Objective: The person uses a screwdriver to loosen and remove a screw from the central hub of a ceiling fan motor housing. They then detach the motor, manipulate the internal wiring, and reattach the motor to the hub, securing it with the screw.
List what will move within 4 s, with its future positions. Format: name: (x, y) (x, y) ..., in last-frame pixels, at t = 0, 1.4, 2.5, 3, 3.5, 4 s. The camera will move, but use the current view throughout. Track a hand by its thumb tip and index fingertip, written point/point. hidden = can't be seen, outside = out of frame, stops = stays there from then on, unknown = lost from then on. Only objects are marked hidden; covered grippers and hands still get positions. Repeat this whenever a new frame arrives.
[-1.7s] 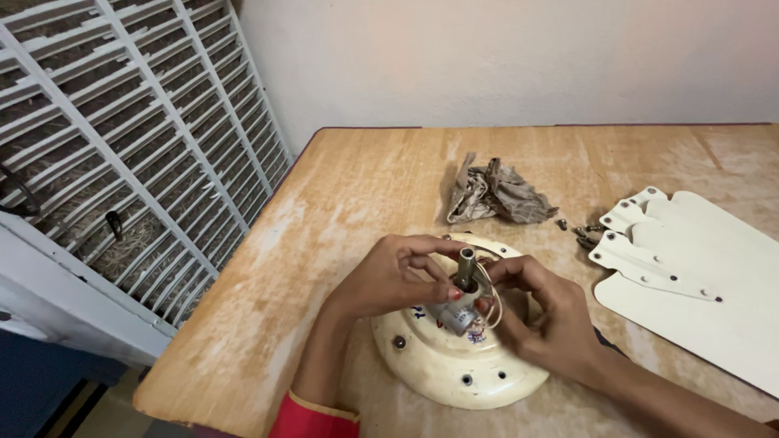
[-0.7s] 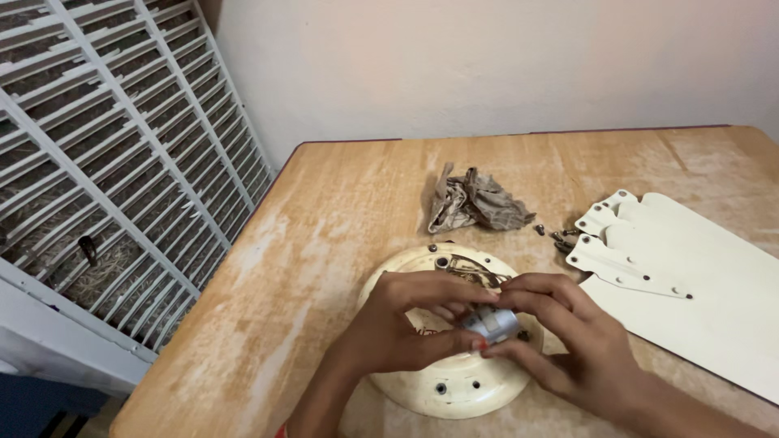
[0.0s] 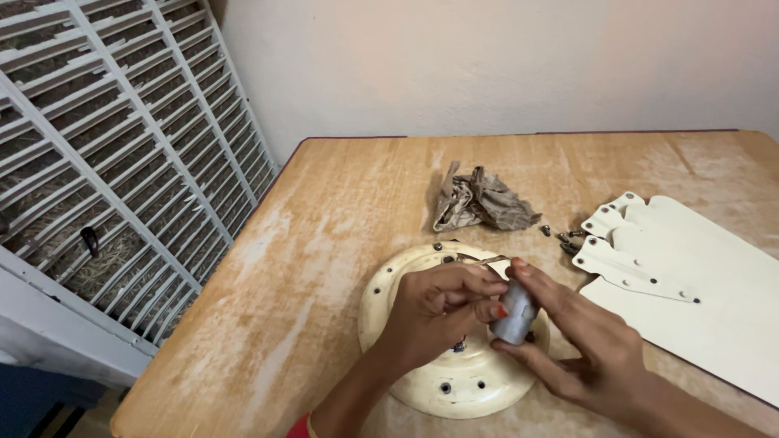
silver cylindrical capacitor: (515, 313) (520, 289) (530, 303) (519, 282) stops
translucent plastic capacitor bracket: (497, 304) (512, 317) (458, 346) (463, 316) (482, 320) (482, 309)
left hand: (498, 308)/(503, 287) (500, 321)/(490, 301) (436, 314)/(439, 305) (441, 296)/(440, 286) (457, 327)/(471, 283) (457, 328)/(470, 280)
right hand: (505, 345)/(524, 270) (515, 323)/(514, 289) (514, 307)/(513, 280) (488, 347)/(473, 307) (487, 355)/(498, 307) (507, 334)/(499, 305)

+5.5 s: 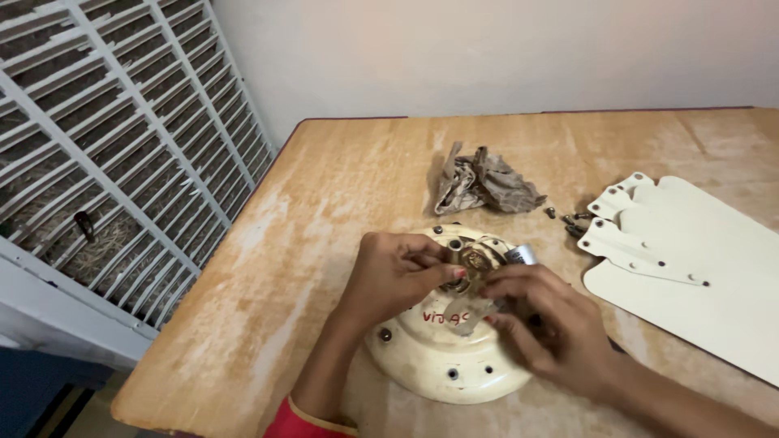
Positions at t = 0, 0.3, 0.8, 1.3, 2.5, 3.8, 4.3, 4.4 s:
translucent plastic capacitor bracket: (477, 304) (495, 279) (469, 279) (466, 278) (474, 297) (458, 285) (466, 309) (476, 319)
left hand: (455, 269)/(451, 262) (452, 274)/(449, 264) (444, 263)/(446, 260) (454, 270)/(441, 257) (460, 308)/(433, 302) (445, 305)/(446, 278) (441, 292)/(460, 278) (451, 301)/(465, 286)
right hand: (497, 318)/(492, 293) (513, 287)/(513, 262) (496, 289)/(499, 267) (481, 289)/(490, 275) (505, 319)/(500, 312) (496, 292)/(486, 271) (490, 326)/(490, 289) (490, 332)/(481, 302)

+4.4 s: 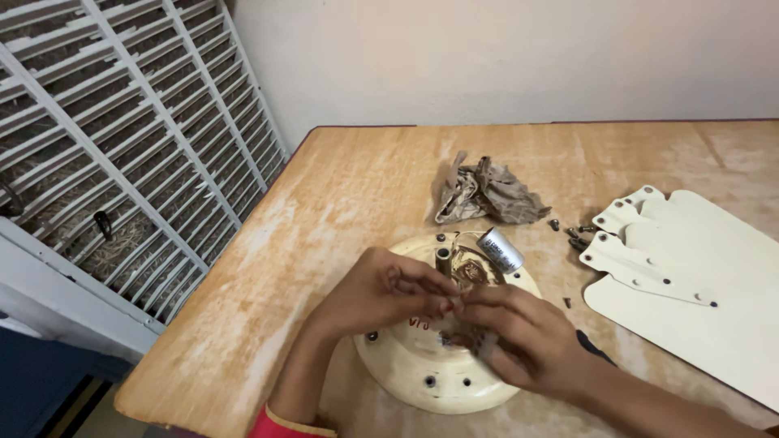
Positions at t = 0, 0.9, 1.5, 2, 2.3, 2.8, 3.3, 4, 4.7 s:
translucent plastic capacitor bracket: (463, 326) (456, 320) (462, 306) (454, 300) (454, 293) (456, 301) (460, 297) (458, 281) (459, 277)
left hand: (439, 306)/(454, 292) (465, 351)/(446, 297) (437, 331)/(428, 307) (433, 338)/(421, 311) (433, 327)/(425, 300) (423, 333)/(415, 309) (431, 310)/(435, 284) (440, 300)/(435, 270) (448, 306)/(446, 261)
right hand: (477, 339)/(467, 309) (473, 341)/(460, 290) (476, 317)/(500, 271) (464, 321)/(476, 275) (469, 312)/(473, 270) (469, 320)/(475, 276) (473, 313)/(488, 289) (478, 295)/(485, 265) (482, 296)/(487, 253)

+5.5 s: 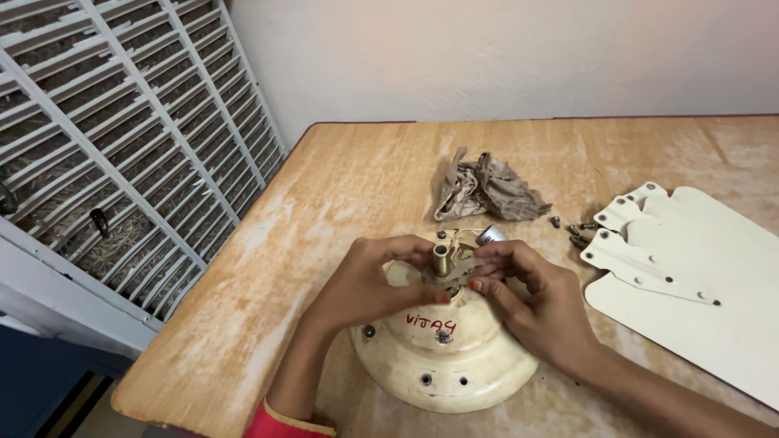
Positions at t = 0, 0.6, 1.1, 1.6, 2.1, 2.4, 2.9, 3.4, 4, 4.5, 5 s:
translucent plastic capacitor bracket: (459, 273) (454, 272) (452, 272) (437, 276) (440, 274) (441, 277) stops
left hand: (441, 302)/(441, 268) (435, 267)/(439, 255) (439, 270)/(437, 253) (439, 269)/(435, 251) (439, 266)/(439, 250) (438, 266)/(439, 252) (432, 281)/(438, 257) (433, 287)/(436, 257) (426, 286)/(434, 254) stops
right hand: (479, 284)/(479, 256) (483, 277)/(479, 258) (466, 290)/(467, 259) (455, 297)/(456, 267) (455, 305)/(456, 275) (453, 306)/(458, 283) (452, 301)/(464, 266) (456, 295)/(468, 264) stops

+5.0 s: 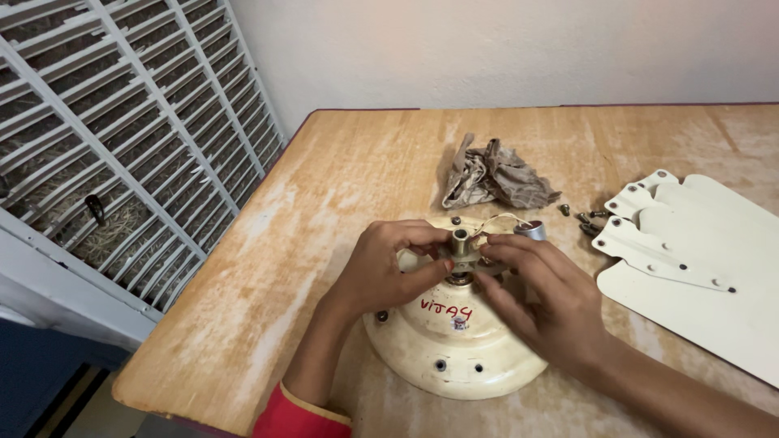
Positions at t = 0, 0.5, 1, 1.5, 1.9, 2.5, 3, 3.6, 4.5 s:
left hand: (446, 267)/(453, 243) (448, 269)/(455, 244) (441, 267)/(452, 241) (450, 271)/(456, 246) (454, 271)/(453, 251) (453, 278)/(452, 246) (454, 277)/(453, 248) (458, 257)/(455, 248) (460, 246)/(455, 246)

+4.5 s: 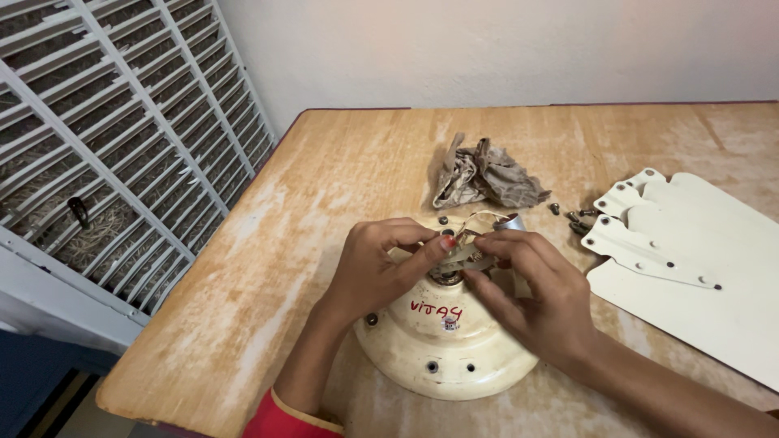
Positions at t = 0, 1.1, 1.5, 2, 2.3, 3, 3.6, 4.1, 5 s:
small dark screw: hidden hidden (570, 288) (565, 287) (559, 248) (450, 278) (451, 277) hidden hidden
left hand: (448, 244)/(444, 244) (455, 265)/(439, 245) (454, 264)/(440, 250) (455, 263)/(438, 256) (458, 262)/(440, 256) (451, 261)/(438, 256) (448, 274)/(439, 251) stops
right hand: (469, 277)/(483, 246) (489, 260)/(506, 214) (578, 268)/(584, 266) (572, 284)/(575, 283) (566, 250)/(569, 246) (471, 286)/(462, 272) (464, 284)/(458, 271) (485, 269)/(484, 259) (479, 283)/(481, 272)

